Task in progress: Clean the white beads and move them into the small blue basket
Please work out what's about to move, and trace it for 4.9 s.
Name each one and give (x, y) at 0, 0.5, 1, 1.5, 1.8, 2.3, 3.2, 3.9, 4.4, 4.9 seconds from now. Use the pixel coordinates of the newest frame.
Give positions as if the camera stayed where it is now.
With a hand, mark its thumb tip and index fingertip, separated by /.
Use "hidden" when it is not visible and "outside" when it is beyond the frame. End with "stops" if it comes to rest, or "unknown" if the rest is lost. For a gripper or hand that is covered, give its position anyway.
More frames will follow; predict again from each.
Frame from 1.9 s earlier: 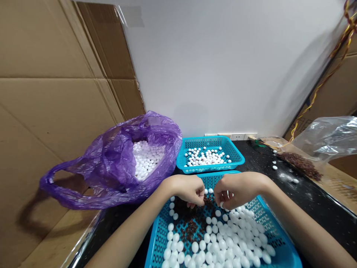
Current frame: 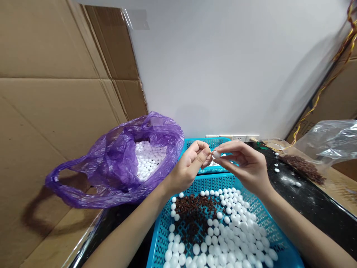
left hand: (211, 149)/(209, 156) (211, 151)/(209, 156) (212, 153)/(210, 156) (212, 154)/(211, 157) (211, 150)/(210, 155) (216, 158)/(213, 156) (221, 159)/(216, 153) (212, 151)/(210, 154) (216, 204)/(217, 208) (198, 207)/(203, 212)
right hand: (219, 161)/(218, 154) (219, 163)/(218, 156) (219, 162)/(215, 158) (218, 161)/(214, 161) (217, 158)/(212, 156) (222, 161)/(222, 154) (224, 164)/(224, 155) (226, 144)/(224, 142) (222, 185)/(219, 187) (229, 211)/(223, 211)

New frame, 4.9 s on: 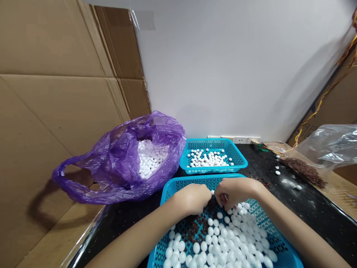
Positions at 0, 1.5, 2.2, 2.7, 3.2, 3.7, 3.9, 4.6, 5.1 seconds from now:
white bead: hidden hidden hidden hidden hidden hidden (229, 150) (223, 154) (224, 156)
left hand: (199, 205)/(203, 211) (203, 205)/(209, 209) (207, 206)/(208, 211) (203, 210)/(209, 213) (204, 208)/(206, 213) (225, 181)/(227, 182) (224, 162)/(223, 164) (215, 155)/(216, 161) (217, 156)/(216, 164)
right hand: (230, 211)/(223, 210) (231, 218)/(233, 215) (231, 219)/(230, 214) (231, 220)/(230, 214) (231, 218)/(229, 213) (228, 179)/(226, 178) (232, 151)/(226, 147) (226, 155)/(222, 152) (226, 157)/(224, 155)

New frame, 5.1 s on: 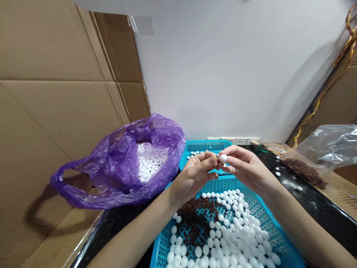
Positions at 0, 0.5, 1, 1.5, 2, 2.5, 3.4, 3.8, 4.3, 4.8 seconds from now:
left hand: (217, 159)/(215, 166) (216, 160)/(216, 164) (216, 158)/(215, 161) (216, 156)/(216, 162) (216, 157)/(216, 160) (217, 157)/(215, 162) (219, 159)/(213, 164) (217, 157)/(209, 163) (210, 154)/(213, 157) (210, 152)/(206, 155)
right hand: (225, 160)/(223, 158) (225, 159)/(223, 158) (223, 159)/(221, 156) (222, 158)/(220, 156) (222, 159)/(220, 156) (222, 160)/(220, 156) (222, 161)/(221, 157) (221, 159)/(218, 156) (220, 160)/(217, 154) (220, 166)/(217, 165)

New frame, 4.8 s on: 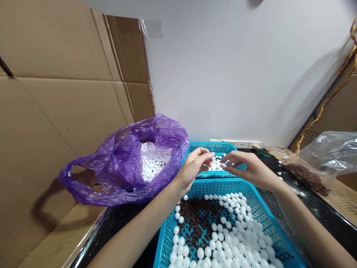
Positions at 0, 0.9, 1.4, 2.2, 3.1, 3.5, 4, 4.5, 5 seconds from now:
left hand: (215, 153)/(210, 156) (203, 206)/(206, 209) (204, 207)/(210, 209) (206, 205)/(207, 210) (207, 208)/(211, 210) (208, 207)/(207, 211) (210, 208)/(213, 209) (213, 203)/(213, 205) (212, 207)/(213, 210)
right hand: (225, 168)/(221, 166) (232, 203)/(227, 205) (231, 208)/(226, 205) (235, 208)/(227, 204) (233, 208)/(225, 206) (229, 210)/(226, 206) (230, 212)/(225, 207) stops

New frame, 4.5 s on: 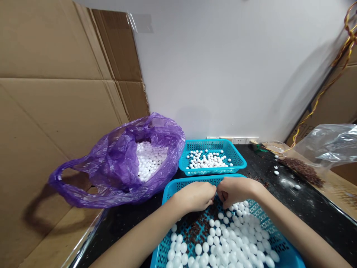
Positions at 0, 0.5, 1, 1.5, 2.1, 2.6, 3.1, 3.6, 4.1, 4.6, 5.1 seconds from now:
left hand: (211, 200)/(210, 203) (209, 204)/(211, 207) (209, 201)/(215, 205) (210, 201)/(215, 206) (213, 200)/(219, 206) (216, 197)/(222, 204) unknown

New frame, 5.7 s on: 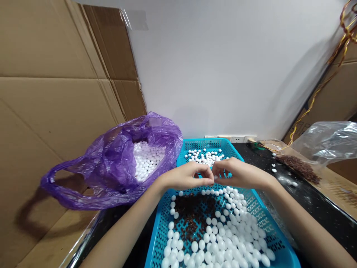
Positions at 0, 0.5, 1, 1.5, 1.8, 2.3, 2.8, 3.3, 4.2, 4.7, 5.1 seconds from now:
left hand: (212, 184)/(213, 186) (210, 151)/(212, 157) (213, 153)/(214, 158) (211, 152)/(214, 158) (212, 153)/(214, 158) (212, 154)/(213, 160) (215, 155)/(214, 160) (204, 145)/(202, 146) (203, 194)/(203, 200) (198, 199)/(201, 203) (200, 201)/(201, 203)
right hand: (217, 181)/(215, 180) (221, 163)/(220, 153) (220, 164)/(221, 154) (220, 163)/(222, 154) (219, 163)/(221, 155) (219, 164)/(220, 156) (219, 165)/(220, 157) (216, 158)/(214, 154) (216, 192)/(212, 194) (220, 192)/(220, 191) (213, 192)/(213, 191)

